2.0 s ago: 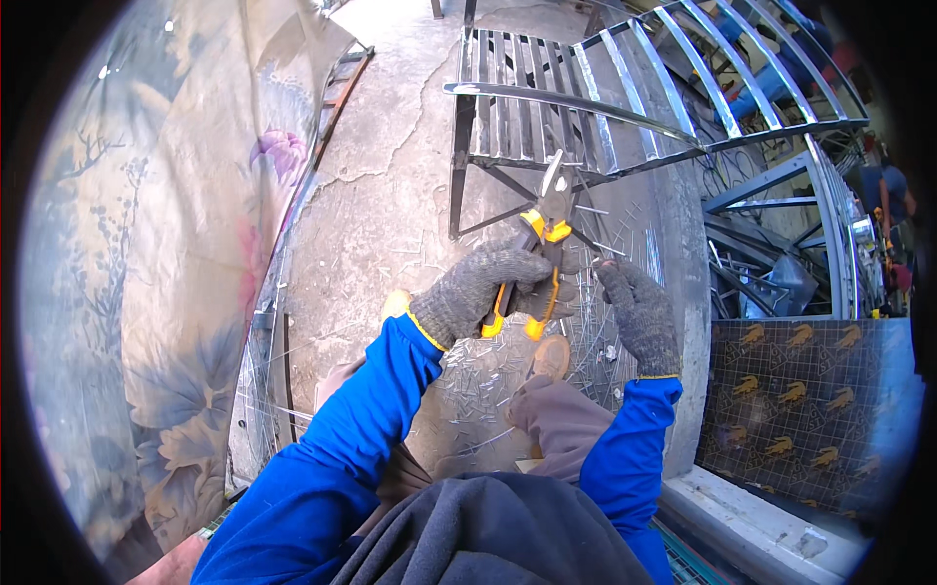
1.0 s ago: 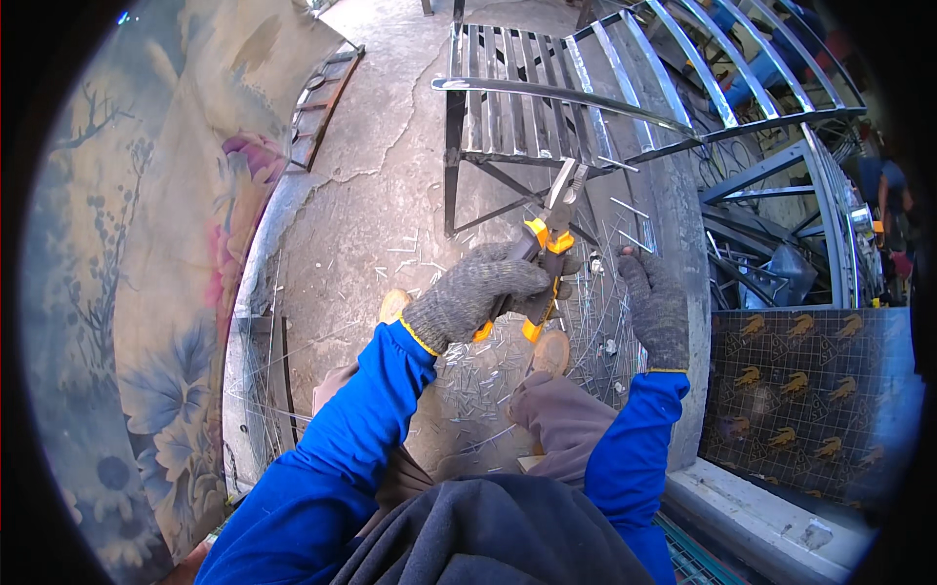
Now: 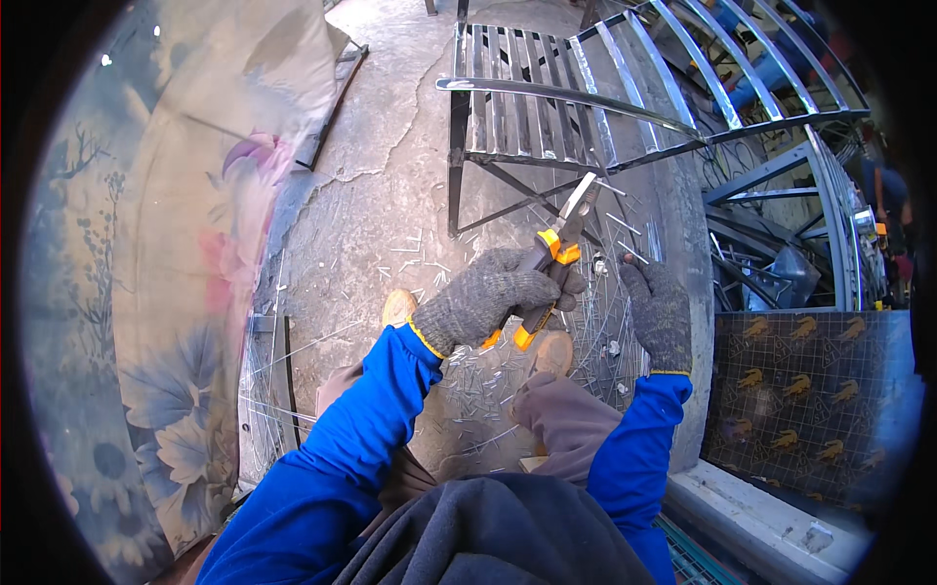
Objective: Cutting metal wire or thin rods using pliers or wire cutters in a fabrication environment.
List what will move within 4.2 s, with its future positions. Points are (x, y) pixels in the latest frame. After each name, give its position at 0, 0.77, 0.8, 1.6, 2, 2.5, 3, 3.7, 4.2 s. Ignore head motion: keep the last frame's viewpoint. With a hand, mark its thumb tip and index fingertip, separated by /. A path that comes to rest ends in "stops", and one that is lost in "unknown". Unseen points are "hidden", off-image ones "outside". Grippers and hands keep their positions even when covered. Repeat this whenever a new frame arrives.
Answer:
yellow and black pliers: (553, 254) (534, 237) (533, 236) (565, 269) (561, 270) (561, 273) (561, 286) (563, 300) (564, 299)
long metal wire with short cross stubs: (624, 224) (620, 227) (620, 227) (619, 215) (615, 220) (622, 222) (624, 229) (636, 243) (624, 243)
left hand: (550, 289)/(568, 286) (543, 254)/(555, 251) (541, 251)/(554, 250) (567, 292)/(573, 288) (557, 301)/(570, 294) (562, 309)/(572, 289) (570, 317)/(572, 313) (565, 343)/(571, 342) (559, 345)/(586, 324)
right hand: (627, 271)/(634, 261) (626, 270)/(656, 237) (628, 270)/(654, 237) (615, 247)/(611, 234) (617, 249)/(613, 237) (620, 250)/(615, 236) (621, 254)/(610, 243) (641, 253)/(615, 265) (638, 244)/(614, 273)

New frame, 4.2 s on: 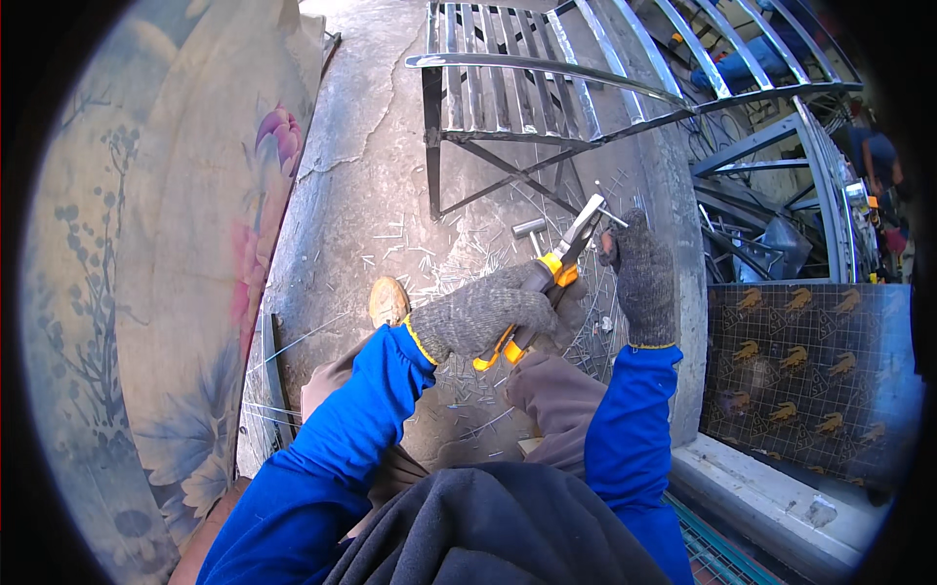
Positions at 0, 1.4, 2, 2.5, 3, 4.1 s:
yellow and black pliers: (552, 278) (569, 307) (547, 286) (530, 262) (506, 230) (536, 263)
long metal wire with short cross stubs: (612, 216) (621, 225) (647, 233) (633, 236) (558, 234) (592, 174)
left hand: (549, 326)/(576, 303) (560, 344)/(574, 336) (562, 321)/(574, 293) (549, 288)/(538, 270) (545, 253)/(537, 238) (534, 303)/(557, 272)
right hand: (627, 217)/(603, 248) (594, 241)/(608, 212) (687, 207)/(627, 185) (683, 206)/(625, 192) (568, 215)/(542, 206) (603, 222)/(607, 208)

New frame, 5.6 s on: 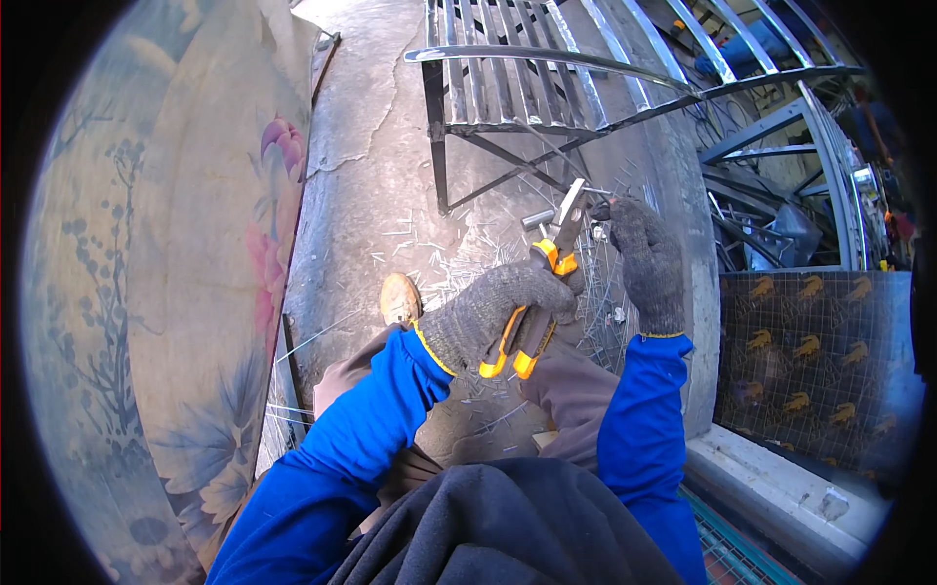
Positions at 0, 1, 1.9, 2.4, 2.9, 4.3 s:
yellow and black pliers: (549, 268) (554, 266) (578, 293) (575, 293) (545, 258) (547, 271)
long metal wire with short cross stubs: (578, 175) (586, 180) (625, 189) (598, 196) (580, 169) (577, 183)
left hand: (566, 294)/(576, 292) (571, 303)/(568, 296) (584, 338)/(598, 321) (585, 332)/(595, 330) (564, 292)/(566, 278) (565, 296)/(560, 286)
right hand: (619, 212)/(606, 207) (630, 217)/(615, 217) (670, 196)/(646, 180) (634, 203)/(629, 180) (614, 218)/(618, 196) (628, 227)/(625, 220)

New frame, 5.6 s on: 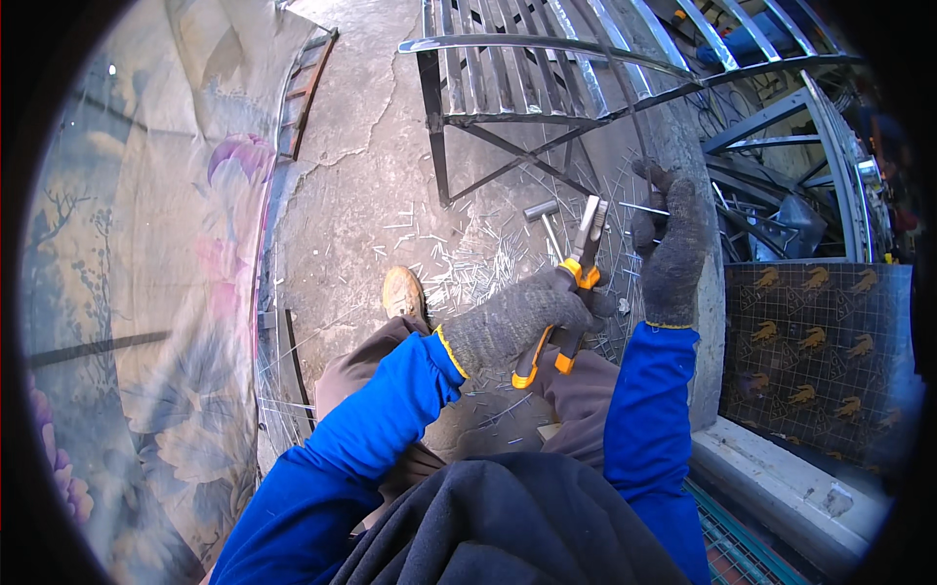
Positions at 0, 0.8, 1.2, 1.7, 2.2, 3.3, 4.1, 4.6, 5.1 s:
yellow and black pliers: (575, 284) (548, 254) (546, 250) (548, 251) (543, 254) (580, 289) (577, 281) (571, 280) (564, 275)
long metal wire with short cross stubs: (644, 161) (576, 156) (569, 151) (566, 153) (570, 155) (616, 154) (606, 166) (597, 166) (585, 163)
left hand: (583, 316)/(599, 288) (569, 290)/(573, 278) (549, 285)/(571, 257) (550, 288)/(577, 262) (560, 280)/(561, 281) (584, 331)/(615, 310) (594, 316)/(605, 304) (588, 316)/(587, 323) (585, 311)/(581, 316)
right hand: (686, 182)/(643, 172) (618, 206)/(618, 179) (611, 203)/(612, 180) (610, 204)/(613, 183) (610, 204)/(607, 189) (635, 187)/(613, 182) (655, 191)/(638, 170) (641, 190)/(626, 167) (641, 187)/(625, 165)

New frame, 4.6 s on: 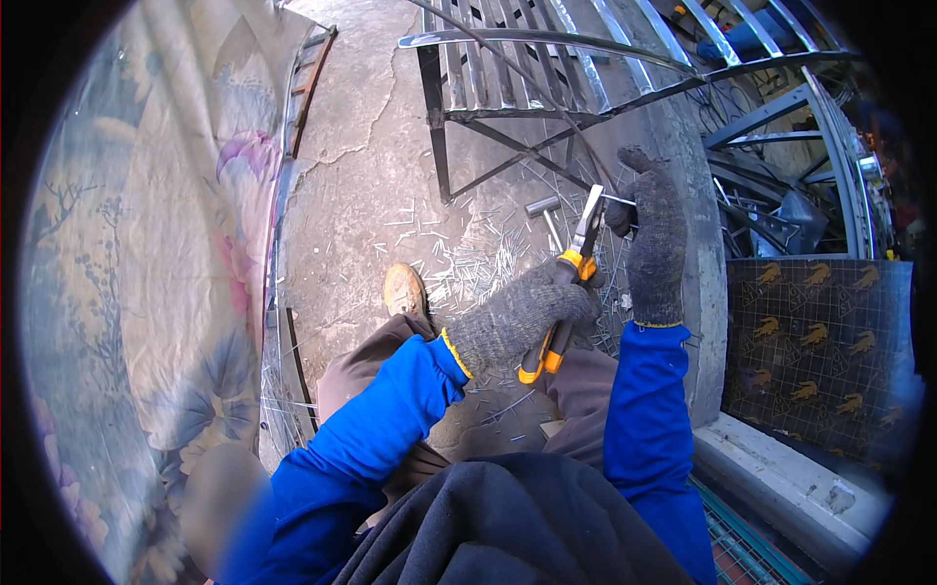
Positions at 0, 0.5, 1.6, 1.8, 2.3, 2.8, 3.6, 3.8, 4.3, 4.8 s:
yellow and black pliers: (572, 275) (566, 270) (545, 251) (547, 252) (560, 262) (568, 278) (556, 261) (531, 244) (551, 257) (531, 235)
long metal wire with short cross stubs: (597, 161) (586, 157) (566, 141) (578, 143) (600, 153) (605, 157) (623, 144) (613, 162) (606, 157) (615, 152)
left hand: (590, 312)/(589, 319) (587, 307)/(583, 312) (557, 288)/(577, 264) (561, 287)/(574, 277) (580, 298)/(568, 297) (588, 310)/(596, 300) (582, 285)/(586, 259) (559, 259)/(561, 235) (574, 279)/(582, 258) (563, 263)/(557, 237)
right hand: (642, 184)/(627, 162) (642, 181)/(625, 160) (603, 200)/(600, 181) (608, 201)/(603, 183) (631, 199)/(610, 201) (629, 202)/(611, 198) (632, 178)/(611, 170) (606, 191)/(603, 178) (636, 171)/(607, 168) (619, 183)/(605, 174)

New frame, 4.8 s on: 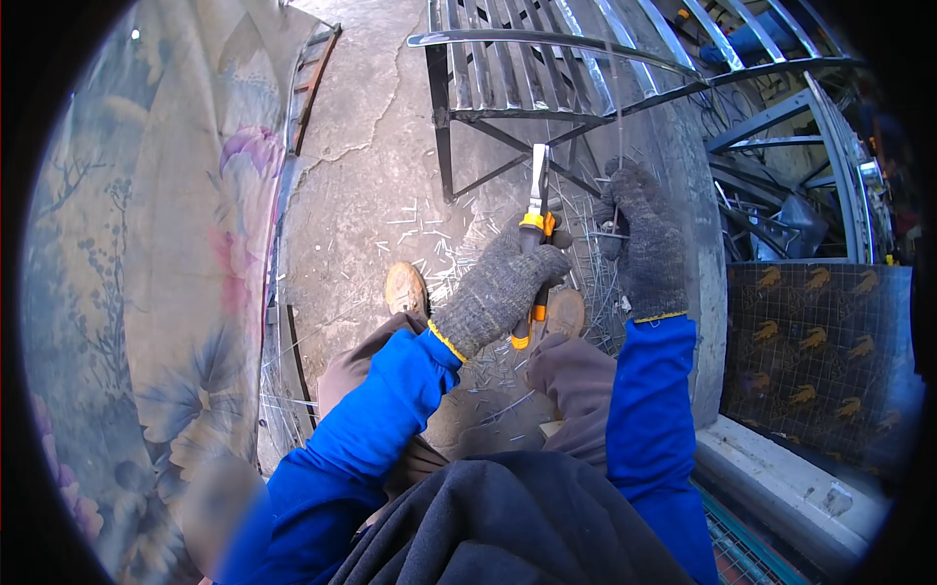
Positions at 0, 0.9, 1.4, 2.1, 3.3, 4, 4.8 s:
yellow and black pliers: (536, 234) (512, 218) (507, 222) (474, 203) (535, 241) (556, 261) (529, 238)
long metal wire with short cross stubs: (621, 154) (554, 171) (574, 173) (622, 131) (572, 153) (579, 168) (610, 157)
left hand: (567, 262)/(561, 236) (551, 236)/(535, 206) (543, 246)/(535, 214) (501, 190)/(505, 189) (535, 277)/(557, 252) (579, 284)/(582, 298) (552, 257)/(545, 264)
right hand: (624, 185)/(610, 176) (567, 211)/(554, 191) (604, 192)/(627, 153) (630, 183)/(622, 173) (599, 199)/(596, 184) (619, 210)/(612, 207) (640, 204)/(632, 201)

